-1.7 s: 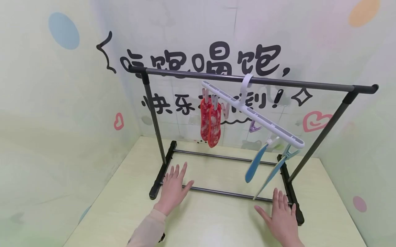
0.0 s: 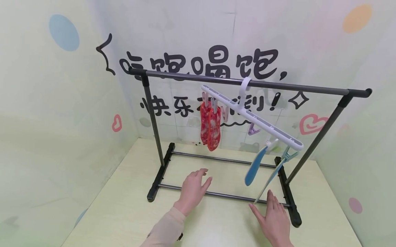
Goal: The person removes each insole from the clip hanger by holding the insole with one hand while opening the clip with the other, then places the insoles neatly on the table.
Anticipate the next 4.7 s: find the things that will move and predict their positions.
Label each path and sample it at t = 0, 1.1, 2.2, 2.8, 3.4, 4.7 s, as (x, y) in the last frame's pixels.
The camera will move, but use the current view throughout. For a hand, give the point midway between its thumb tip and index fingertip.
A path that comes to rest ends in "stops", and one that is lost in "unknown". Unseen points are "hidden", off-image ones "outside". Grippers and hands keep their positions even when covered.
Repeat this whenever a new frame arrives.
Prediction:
left hand: (204, 174) (219, 172) (233, 171) (244, 172) (251, 172) (261, 165)

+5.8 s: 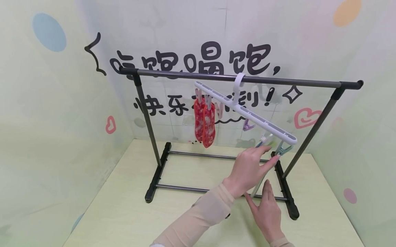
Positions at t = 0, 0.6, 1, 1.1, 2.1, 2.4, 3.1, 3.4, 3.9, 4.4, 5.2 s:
blue insole: (262, 180) (262, 180) (262, 180) (262, 180) (266, 181) (267, 180) (270, 178) (272, 180) (277, 184) (283, 181) (290, 184)
left hand: (269, 153) (275, 150) (279, 147) (280, 147) (284, 147) (285, 148) (284, 145) (286, 144) (286, 146) (283, 146) (262, 152)
right hand: (251, 188) (252, 187) (252, 187) (252, 187) (256, 187) (258, 188) (260, 193) (264, 199) (273, 205) (284, 208) (295, 211)

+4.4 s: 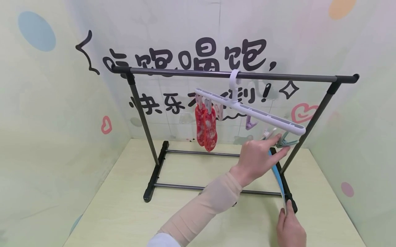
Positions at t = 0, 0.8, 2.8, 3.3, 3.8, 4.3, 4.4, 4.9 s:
blue insole: (279, 180) (286, 185) (311, 199) (309, 199) (310, 202) (312, 205) (312, 206) (314, 210)
left hand: (280, 143) (258, 150) (231, 156) stops
right hand: (281, 204) (293, 207) (319, 217) (315, 221) unknown

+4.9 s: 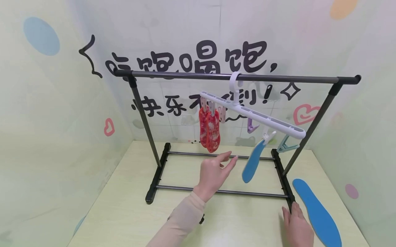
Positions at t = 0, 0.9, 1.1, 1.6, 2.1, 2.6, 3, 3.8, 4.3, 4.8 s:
left hand: (229, 156) (229, 154) (229, 153) (232, 149) (233, 146) (236, 143) (241, 141) (256, 136) (264, 136) (266, 137)
right hand: (285, 207) (252, 190) (249, 188) (245, 180) (243, 176) (242, 172) (242, 171) (244, 170) (246, 171) (248, 174)

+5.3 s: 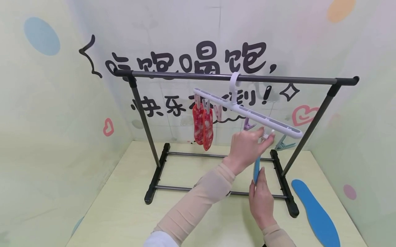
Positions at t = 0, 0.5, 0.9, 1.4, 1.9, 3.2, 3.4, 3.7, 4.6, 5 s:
blue insole: (257, 166) (258, 167) (261, 169) (267, 174) (270, 176) (277, 178) (279, 179) (285, 180) (305, 188) (313, 195)
left hand: (262, 139) (260, 139) (259, 138) (258, 139) (257, 140) (220, 156) (218, 157) (215, 159) (210, 163) (207, 165)
right hand: (251, 175) (254, 177) (259, 180) (268, 188) (276, 193) (286, 196) (289, 197) (297, 200) (314, 207) (323, 211)

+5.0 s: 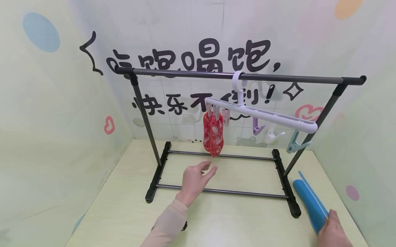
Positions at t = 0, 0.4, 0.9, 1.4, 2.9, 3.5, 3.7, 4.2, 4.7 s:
blue insole: (316, 196) (320, 201) (318, 202) (317, 204) (312, 201) (317, 210) stops
left hand: (209, 165) (207, 166) (206, 166) (205, 167) (201, 166) (193, 154) (192, 149) (192, 144) (191, 136)
right hand: (325, 212) (329, 213) (325, 216) (319, 218) (306, 206) (277, 183) (266, 175) (252, 166) (238, 159)

